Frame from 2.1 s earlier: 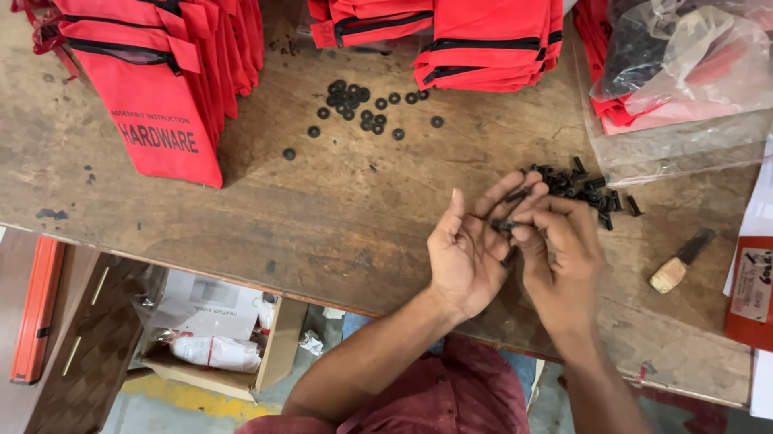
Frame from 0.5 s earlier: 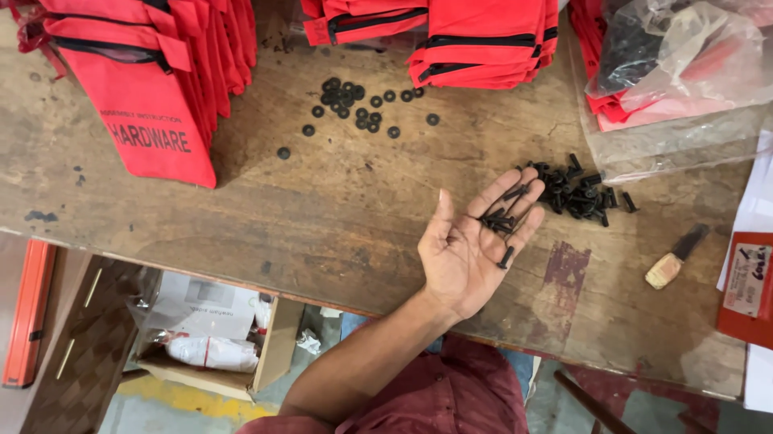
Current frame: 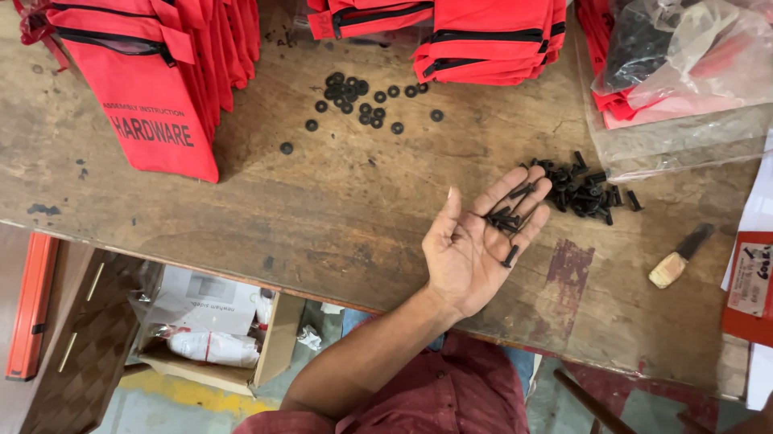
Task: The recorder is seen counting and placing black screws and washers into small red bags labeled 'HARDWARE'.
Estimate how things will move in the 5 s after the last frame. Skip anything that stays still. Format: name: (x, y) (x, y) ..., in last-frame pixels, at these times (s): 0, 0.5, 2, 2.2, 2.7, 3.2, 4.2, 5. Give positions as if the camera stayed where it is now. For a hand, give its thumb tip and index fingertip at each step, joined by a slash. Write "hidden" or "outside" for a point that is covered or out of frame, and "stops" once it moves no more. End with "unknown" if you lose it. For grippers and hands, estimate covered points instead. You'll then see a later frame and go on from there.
handful of black screws: (505, 218) (505, 216) (463, 202) (473, 207) (395, 289) (372, 302) hidden hidden
red zippered HARDWARE pouch: (490, 22) (490, 22) (490, 22) outside (329, 237) (331, 289) (324, 317) (211, 273)
left hand: (451, 183)/(525, 171) (452, 181)/(528, 168) (438, 188)/(458, 166) (451, 192)/(471, 172) (374, 267)/(395, 246) (352, 290)/(368, 271) (290, 302)/(361, 266) (253, 275)/(228, 256)

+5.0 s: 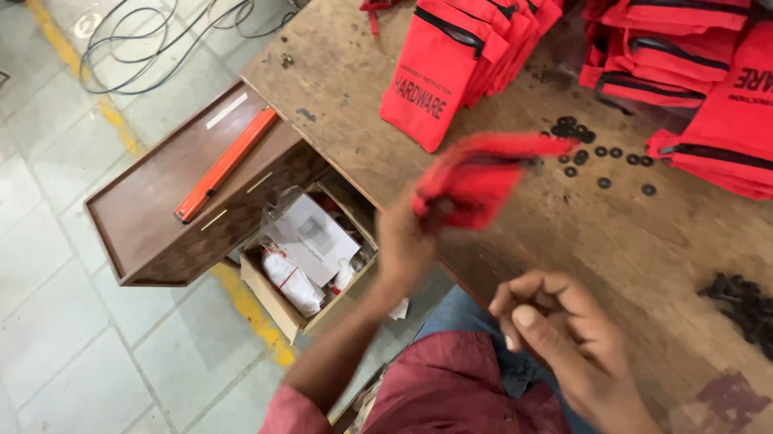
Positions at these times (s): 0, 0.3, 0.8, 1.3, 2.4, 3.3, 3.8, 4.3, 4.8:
red zippered HARDWARE pouch: (481, 178) (423, 95) (421, 59) (405, 50) (463, 30) stops
handful of black screws: hidden hidden hidden hidden (738, 246) (714, 212) (731, 247) (730, 269) (739, 260)
left hand: (448, 209)/(445, 184) (406, 107)/(393, 75) (446, 132)/(370, 52) (446, 132)/(368, 45) (709, 263)/(760, 264) (728, 180)/(766, 202) (750, 231)/outside (736, 213)/outside (744, 204)/outside
right hand: (533, 309)/(518, 288) (519, 306)/(510, 291) (513, 303)/(507, 287) (513, 291)/(509, 276) outside (743, 350)/(733, 311) (744, 330)/(753, 309) outside outside

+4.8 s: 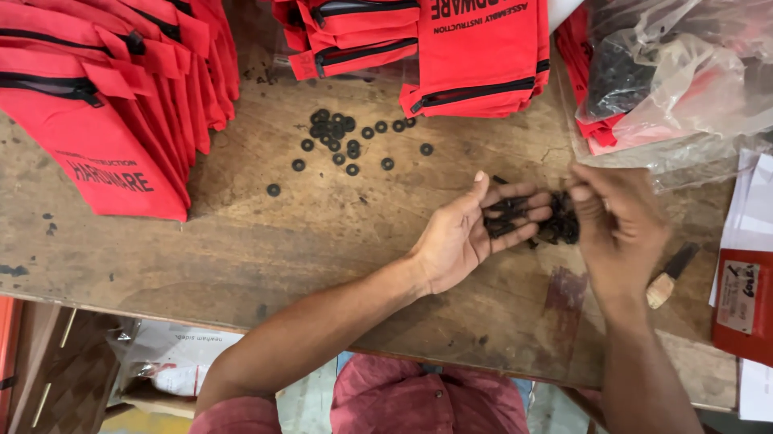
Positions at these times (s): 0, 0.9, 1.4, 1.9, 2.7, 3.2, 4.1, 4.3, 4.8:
handful of black screws: (504, 215) (517, 218) (516, 214) (510, 215) (514, 217) (506, 207) (410, 338) (370, 371) (366, 360)
red zippered HARDWARE pouch: (476, 51) (476, 51) (476, 51) (476, 51) (476, 51) (476, 51) (418, 211) (398, 241) (399, 258)
left hand: (478, 168)/(536, 186) (483, 169)/(545, 191) (480, 163)/(546, 185) (478, 164)/(543, 187) (485, 168)/(545, 185) (502, 195)/(526, 179) (394, 328)/(417, 305) (355, 365)/(371, 331) (326, 355)/(360, 340)
right hand: (570, 191)/(571, 172) (733, 323)/(725, 306) unknown

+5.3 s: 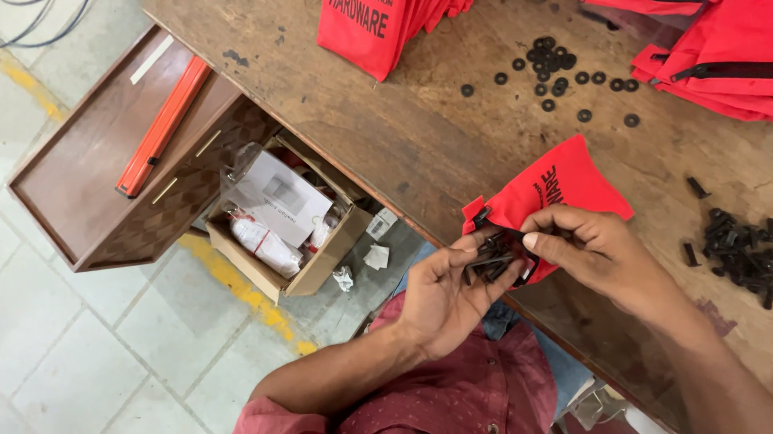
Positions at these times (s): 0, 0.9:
red zippered HARDWARE pouch: (556, 199) (510, 207)
left hand: (468, 249)/(501, 232) (482, 144)/(528, 169)
right hand: (533, 243)/(521, 242) (542, 226)/(528, 220)

